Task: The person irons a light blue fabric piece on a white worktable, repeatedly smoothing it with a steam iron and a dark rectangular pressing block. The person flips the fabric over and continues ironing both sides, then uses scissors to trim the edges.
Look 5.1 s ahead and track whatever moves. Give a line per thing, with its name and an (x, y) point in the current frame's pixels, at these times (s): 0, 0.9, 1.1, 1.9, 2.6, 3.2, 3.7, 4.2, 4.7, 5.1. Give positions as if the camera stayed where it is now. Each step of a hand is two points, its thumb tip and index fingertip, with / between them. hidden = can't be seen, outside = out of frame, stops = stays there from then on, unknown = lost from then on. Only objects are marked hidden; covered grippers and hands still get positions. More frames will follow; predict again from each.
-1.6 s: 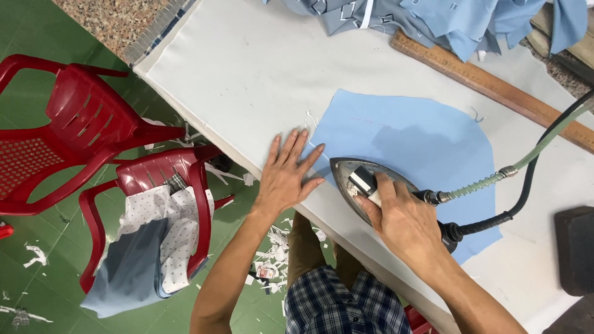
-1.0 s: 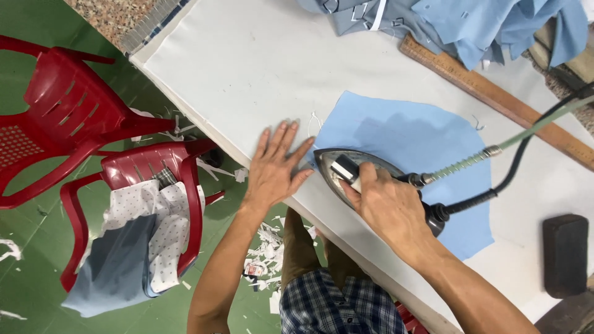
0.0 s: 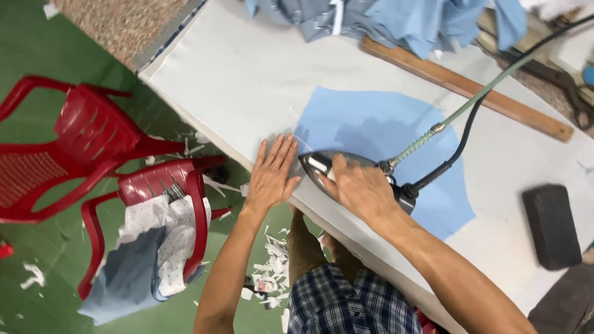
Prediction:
steam iron: (351, 178) (524, 274) (522, 279) (350, 193) (354, 193) (357, 185) (357, 184) (342, 163) (322, 152) (320, 154)
left hand: (305, 176)/(298, 142) (370, 217)/(376, 185) (359, 214)/(365, 182) (274, 159)/(268, 130) (322, 149)/(334, 123) (301, 165)/(301, 140) (304, 165)/(307, 139) (285, 149)/(284, 120) (236, 137)/(231, 101) (247, 157)/(244, 117)
right hand: (322, 181)/(341, 173) (543, 255)/(548, 268) (546, 258)/(548, 271) (326, 186)/(345, 170) (331, 189)/(346, 165) (333, 182)/(351, 168) (333, 182)/(352, 169) (313, 164)/(332, 149) (291, 155)/(309, 140) (288, 154)/(305, 137)

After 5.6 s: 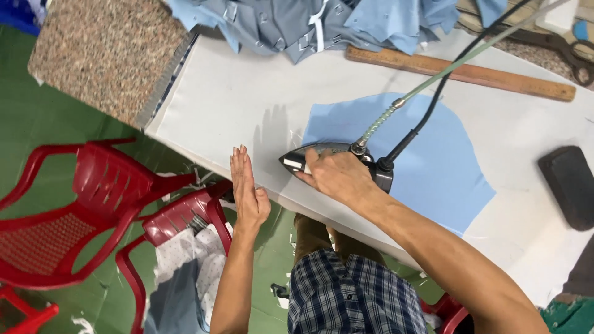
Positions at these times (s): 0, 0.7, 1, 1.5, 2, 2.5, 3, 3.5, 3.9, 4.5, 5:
steam iron: (332, 167) (476, 223) (556, 261) (577, 236) (579, 228) (579, 228) (579, 228) (564, 224) (564, 229) (580, 235) (582, 237)
light blue fabric piece: (399, 158) (399, 158) (399, 158) (399, 158) (399, 158) (399, 158) (399, 158) (403, 168) (435, 182) (446, 187) (449, 189)
left hand: (261, 192)/(247, 153) (421, 168)/(429, 131) (544, 197)/(565, 173) (540, 175)/(557, 146) (406, 236)/(401, 203) (398, 236)/(396, 203) (305, 178)/(286, 164) (336, 162)/(334, 161) (450, 226)/(451, 225) (476, 250)/(464, 209) (480, 248)/(458, 212)
right hand: (299, 178)/(317, 164) (470, 200)/(478, 209) (568, 244)/(567, 252) outside (429, 259)/(442, 236) (447, 261)/(476, 248) (406, 248)/(429, 226) (565, 204)/outside (574, 213)/outside (585, 216)/outside (589, 219)/outside

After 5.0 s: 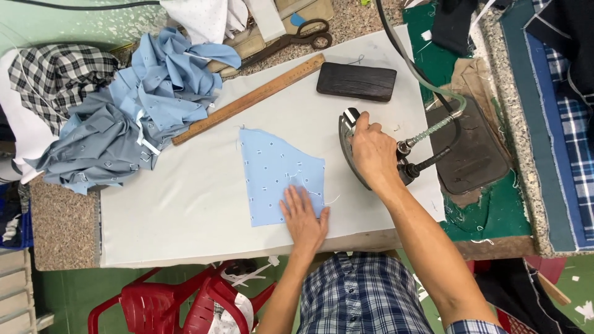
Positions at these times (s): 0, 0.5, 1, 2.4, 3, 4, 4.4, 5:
steam iron: (368, 153) (368, 153) (371, 186) (320, 197) (310, 189) (373, 180) (379, 169) (380, 171)
dark rectangular pressing block: (356, 82) (356, 82) (356, 82) (356, 82) (356, 82) (356, 82) (354, 90) (211, 200)
left hand: (329, 206)/(304, 189) (317, 217)/(313, 207) (309, 205)/(311, 191) (286, 186)/(286, 168) (285, 177)/(279, 154) (335, 116)/(330, 85) (343, 112)/(341, 84) (223, 211)/(205, 203)
right hand: (351, 140)/(368, 116) (349, 138)/(367, 123) (359, 169)/(380, 162) (300, 182)/(323, 170) (294, 169)/(312, 179) (362, 153)/(376, 164) (366, 144)/(383, 154) (389, 186)/(385, 168)

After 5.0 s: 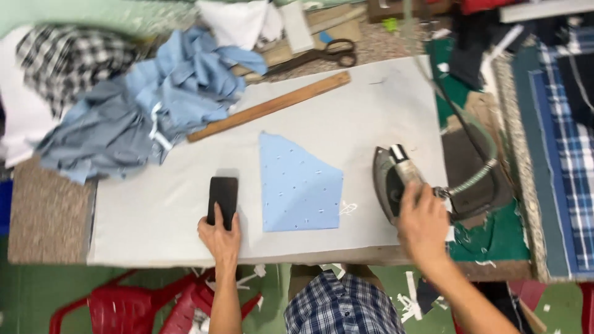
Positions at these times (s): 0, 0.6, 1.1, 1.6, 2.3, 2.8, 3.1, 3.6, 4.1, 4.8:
steam iron: (404, 188) (333, 210) (320, 216) (395, 205) (387, 207) (298, 220) (274, 221) (277, 224) (273, 217) (264, 170)
dark rectangular pressing block: (223, 202) (221, 202) (218, 204) (218, 204) (218, 204) (218, 204) (220, 196) (217, 236) (253, 268) (266, 214)
left hand: (234, 215)/(217, 205) (234, 225)/(216, 211) (293, 244)/(276, 224) (326, 235)/(313, 222) (323, 240)/(315, 226) (274, 242)/(257, 226) (231, 206)/(207, 191) (226, 246)/(207, 239) (259, 275)/(242, 260) (275, 226)/(261, 211)
right hand: (415, 203)/(412, 186) (314, 211)/(322, 191) (300, 226)/(311, 208) (381, 193)/(399, 184) (369, 204)/(387, 190) (279, 234)/(286, 214) (257, 233)/(259, 214) (324, 234)/(280, 224) (251, 229)/(263, 214) (240, 177)/(255, 163)

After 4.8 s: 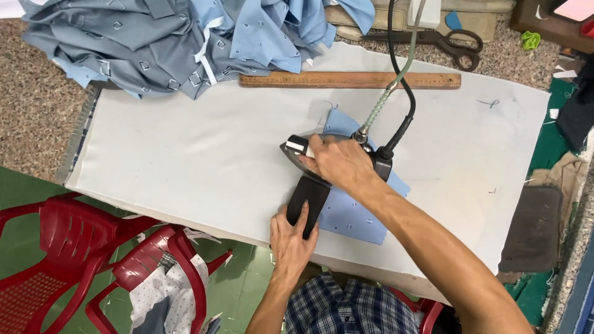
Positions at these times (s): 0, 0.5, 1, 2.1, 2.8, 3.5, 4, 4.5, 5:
steam iron: (332, 160) (341, 136) (344, 115) (347, 135) (409, 209) (414, 211) (465, 249) (493, 250) (463, 203)
dark rectangular pressing block: (306, 204) (312, 181) (313, 177) (300, 177) (339, 116) (337, 116) (372, 187) (459, 140) (459, 140)
left hand: (315, 222)/(307, 202) (321, 196)/(314, 177) (325, 188)/(315, 167) (310, 193)/(305, 166) (347, 124)/(351, 110) (350, 135)/(350, 108) (378, 209)/(395, 189) (446, 170)/(455, 148) (372, 213)/(374, 185)
right hand: (301, 158)/(321, 146) (314, 137)/(325, 123) (316, 110)/(330, 104) (331, 105)/(350, 109) (417, 184)/(421, 198) (419, 186)/(423, 200) (474, 231)/(475, 239) (497, 231)/(499, 238) (467, 239)/(484, 207)

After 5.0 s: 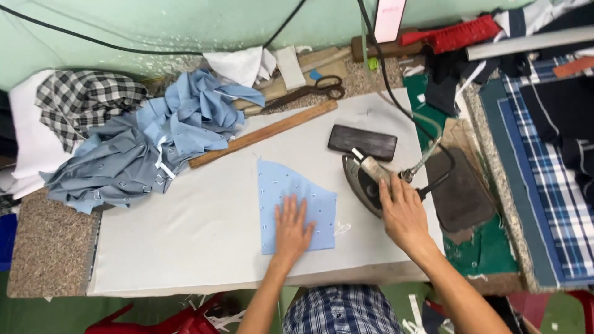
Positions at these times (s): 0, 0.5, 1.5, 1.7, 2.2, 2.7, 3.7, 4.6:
large dark tailor's scissors: (305, 93) (305, 93) (306, 90) (300, 97) (344, 242) (356, 275) (334, 289) (330, 283)
left hand: (315, 222)/(306, 200) (326, 245)/(319, 220) (302, 169)/(289, 155) (303, 170)/(290, 156) (326, 239)/(322, 211) (330, 258)/(321, 228) (325, 248)/(327, 241) (325, 247)/(327, 244)
right hand: (387, 211)/(384, 182) (327, 226)/(325, 213) (331, 92)/(332, 88) (332, 103)/(321, 94) (337, 280)/(352, 262) (352, 308)/(355, 297) (332, 321)/(328, 325) (322, 311)/(325, 315)

